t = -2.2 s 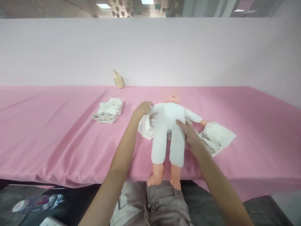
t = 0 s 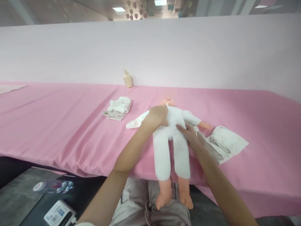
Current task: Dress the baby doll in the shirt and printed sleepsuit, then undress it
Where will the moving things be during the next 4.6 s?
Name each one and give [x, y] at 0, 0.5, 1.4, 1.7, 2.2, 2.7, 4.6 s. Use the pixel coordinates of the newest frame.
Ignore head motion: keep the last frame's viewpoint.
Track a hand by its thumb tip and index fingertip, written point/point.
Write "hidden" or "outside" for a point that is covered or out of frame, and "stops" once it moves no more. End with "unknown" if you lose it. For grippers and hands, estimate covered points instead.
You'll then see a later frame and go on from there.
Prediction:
white long-sleeved baby shirt: [147, 117] [162, 125] [164, 112] [168, 118] [169, 117] [161, 126] [183, 126]
left hand: [166, 124]/[166, 111] [176, 118]/[185, 107] [160, 130]/[169, 125] [159, 130]/[162, 119] [165, 133]/[170, 126] [167, 109]/[165, 109] [183, 116]/[182, 106]
right hand: [177, 125]/[176, 122] [177, 125]/[176, 123] [178, 125]/[177, 123] [179, 123]/[178, 122] [180, 123]/[178, 122] [174, 127]/[174, 122] [187, 109]/[187, 106]

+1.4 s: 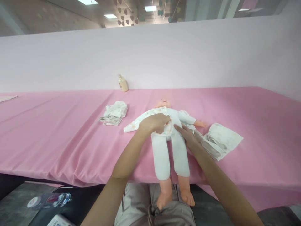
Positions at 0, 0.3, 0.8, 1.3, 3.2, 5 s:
baby doll with white cloth body: [169, 132] [170, 131] [170, 131] [166, 130] [163, 128] [159, 131]
white long-sleeved baby shirt: [160, 114] [165, 120] [165, 118] [158, 128] [180, 126] [181, 120]
left hand: [157, 132]/[166, 126] [156, 132]/[159, 121] [162, 135]/[167, 128] [163, 110]/[161, 111] [179, 116]/[178, 107] [181, 113]/[175, 108]
right hand: [175, 125]/[174, 123] [176, 124]/[175, 122] [176, 124]/[175, 123] [171, 128]/[170, 123] [182, 109]/[183, 106] [187, 102]/[182, 100]

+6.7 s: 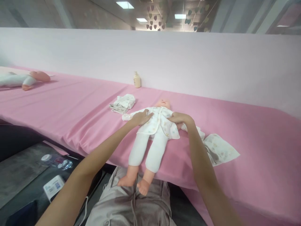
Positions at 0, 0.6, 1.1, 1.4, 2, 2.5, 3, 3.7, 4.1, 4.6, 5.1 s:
baby doll with white cloth body: [155, 130] [160, 123] [159, 121] [159, 120] [159, 118] [159, 118] [161, 114] [159, 114] stops
white long-sleeved baby shirt: [160, 122] [160, 115] [160, 112] [161, 111] [175, 118] [180, 118] stops
printed sleepsuit bottoms: [221, 149] [221, 149] [221, 149] [221, 149] [221, 149] [221, 149] [221, 149] [182, 164] [182, 195] outside [191, 201]
left hand: [154, 114]/[149, 111] [155, 111]/[152, 107] [154, 114]/[152, 109] [159, 122]/[159, 116] [128, 113]/[126, 110] [151, 115]/[149, 114] [153, 115]/[151, 111] [182, 206]/[189, 177] [163, 208]/[163, 217] unknown
right hand: [166, 122]/[170, 123] [155, 126]/[166, 110] [160, 122]/[168, 114] [160, 120]/[168, 113] [195, 124]/[203, 120] [157, 126]/[167, 116] [166, 119]/[176, 115] [181, 186]/[179, 178] outside/[171, 221] unknown

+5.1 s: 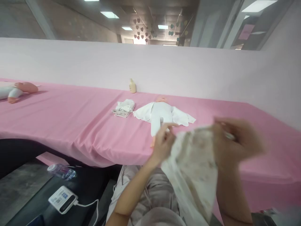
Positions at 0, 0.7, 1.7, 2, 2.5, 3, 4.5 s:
baby doll with white cloth body: [161, 114] [161, 114] [161, 114] [161, 114] [161, 114] [161, 114] [160, 107]
printed sleepsuit bottoms: [194, 168] [162, 151] [162, 146] [163, 147] [166, 143] [169, 143] [169, 138]
left hand: [172, 134]/[177, 129] [161, 114]/[160, 123] [161, 116]/[160, 119] [162, 119]/[164, 119] [162, 122]/[165, 120] unknown
right hand: [206, 117]/[202, 117] [164, 122]/[164, 122] [167, 118]/[166, 118] [168, 116]/[165, 117] [167, 119]/[165, 119] [168, 117]/[166, 117] [164, 123]/[162, 111]

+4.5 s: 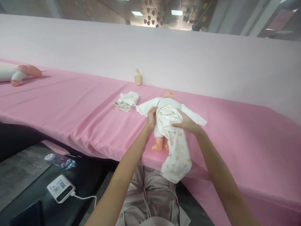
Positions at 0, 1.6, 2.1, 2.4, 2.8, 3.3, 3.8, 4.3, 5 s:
baby doll with white cloth body: [168, 104] [164, 101] [163, 105] [165, 107] [167, 110] [170, 109] stops
printed sleepsuit bottoms: [174, 139] [169, 133] [166, 134] [164, 134] [161, 135] [164, 137] [167, 138] stops
right hand: [172, 124]/[170, 109] [169, 108]/[164, 100] [166, 114]/[158, 107] unknown

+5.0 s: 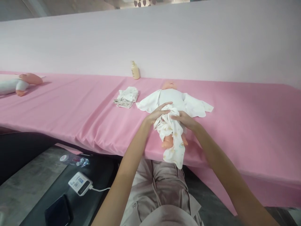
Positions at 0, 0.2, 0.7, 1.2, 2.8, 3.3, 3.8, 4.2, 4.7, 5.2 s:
printed sleepsuit bottoms: [171, 131] [173, 130] [173, 128] [172, 129] [171, 126] [173, 124] [171, 124] stops
left hand: [172, 112]/[174, 107] [174, 118]/[168, 120] [168, 110]/[172, 112] [172, 119]/[174, 113] [173, 120]/[176, 114] [173, 117]/[175, 113] [172, 123]/[174, 116] [172, 117]/[174, 114] [171, 122]/[175, 117] [171, 119]/[174, 115]
right hand: [170, 116]/[169, 116] [174, 109]/[171, 112] [173, 115]/[172, 114] [172, 112]/[170, 112] [175, 123]/[170, 115] [180, 108]/[181, 106] [173, 115]/[170, 114] [174, 117]/[170, 113] [175, 118]/[171, 113] [175, 115]/[171, 113]

